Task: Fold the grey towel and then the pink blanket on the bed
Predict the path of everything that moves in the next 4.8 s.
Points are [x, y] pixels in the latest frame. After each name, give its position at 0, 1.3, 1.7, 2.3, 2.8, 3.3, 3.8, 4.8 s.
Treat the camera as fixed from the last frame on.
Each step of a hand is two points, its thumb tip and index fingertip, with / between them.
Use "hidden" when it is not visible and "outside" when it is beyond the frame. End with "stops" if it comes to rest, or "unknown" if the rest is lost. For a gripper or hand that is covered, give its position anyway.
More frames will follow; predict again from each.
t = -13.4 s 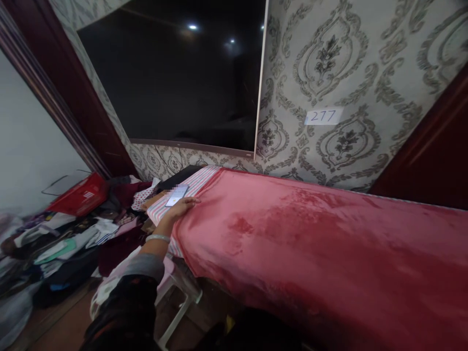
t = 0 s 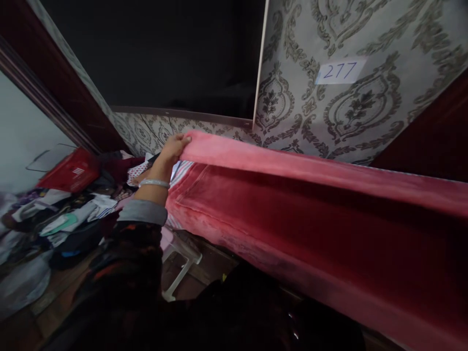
pink fleece blanket: [307, 210] [304, 213] [304, 212] [308, 216] [303, 205] [309, 206] [296, 204] [308, 208]
left hand: [195, 141]/[193, 145] [188, 185]/[189, 188] [187, 188]/[186, 190] [190, 189]/[187, 191] [193, 185]/[188, 188] [267, 224]/[274, 213] [261, 220]/[268, 210] [226, 143]/[223, 147]

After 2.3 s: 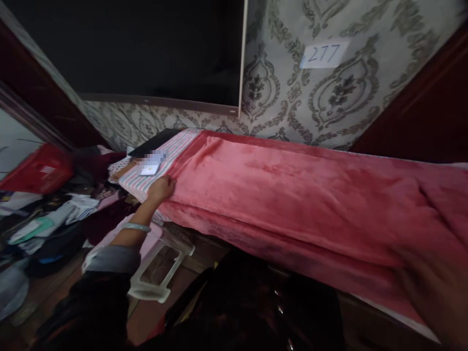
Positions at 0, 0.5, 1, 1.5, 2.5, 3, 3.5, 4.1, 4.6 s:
pink fleece blanket: [292, 200] [288, 190] [293, 191] [281, 190] [293, 193] [288, 191] [280, 190] [284, 192] [275, 193]
left hand: [175, 181]/[172, 184] [178, 177]/[173, 181] [254, 211]/[261, 199] [248, 207]/[255, 197] [211, 133]/[209, 137] [198, 153]/[194, 155] [184, 173]/[179, 175] [182, 179]/[177, 180] unknown
right hand: [391, 263]/[377, 242] [379, 260]/[366, 246] [327, 236]/[319, 214] [272, 212]/[265, 198] [265, 220]/[258, 202] [270, 216]/[264, 198] [271, 215]/[262, 203] [273, 207]/[271, 213] [241, 160]/[237, 159]

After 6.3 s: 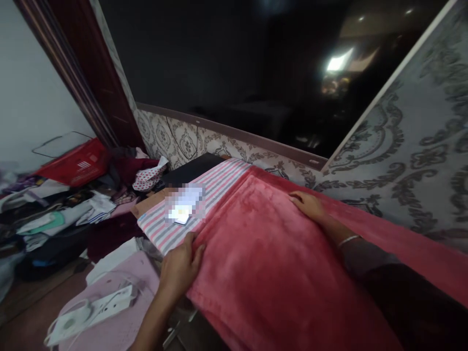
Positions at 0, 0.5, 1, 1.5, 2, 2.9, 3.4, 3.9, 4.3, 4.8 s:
pink fleece blanket: [329, 283] [374, 316] outside outside outside outside outside hidden outside outside
right hand: [290, 197]/[286, 195] outside unknown

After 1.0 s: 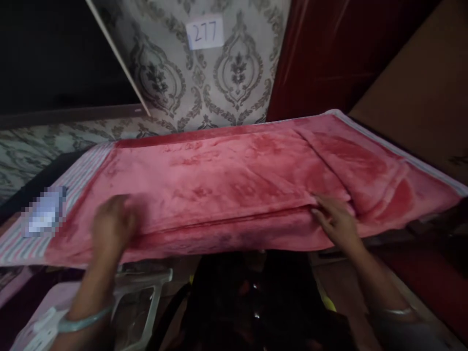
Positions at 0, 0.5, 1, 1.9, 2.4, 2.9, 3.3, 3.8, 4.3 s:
pink fleece blanket: [227, 185] [233, 167] [233, 162] [228, 159] [221, 169] [217, 172] [206, 172] [213, 179] [217, 182]
left hand: [155, 205]/[155, 197] [243, 199]/[246, 187] [240, 200]/[241, 187] [236, 198]/[240, 188] [239, 200]/[242, 190] [232, 184]/[227, 177] [223, 194]/[223, 191] [227, 195]/[225, 185] [206, 154]/[210, 148]
right hand: [312, 208]/[307, 196] [341, 205]/[336, 192] [350, 187]/[357, 170] [256, 209]/[247, 199] [314, 190]/[305, 171] [276, 138]/[265, 130] [267, 193]/[256, 190] [312, 227]/[305, 222] [325, 214]/[316, 206]

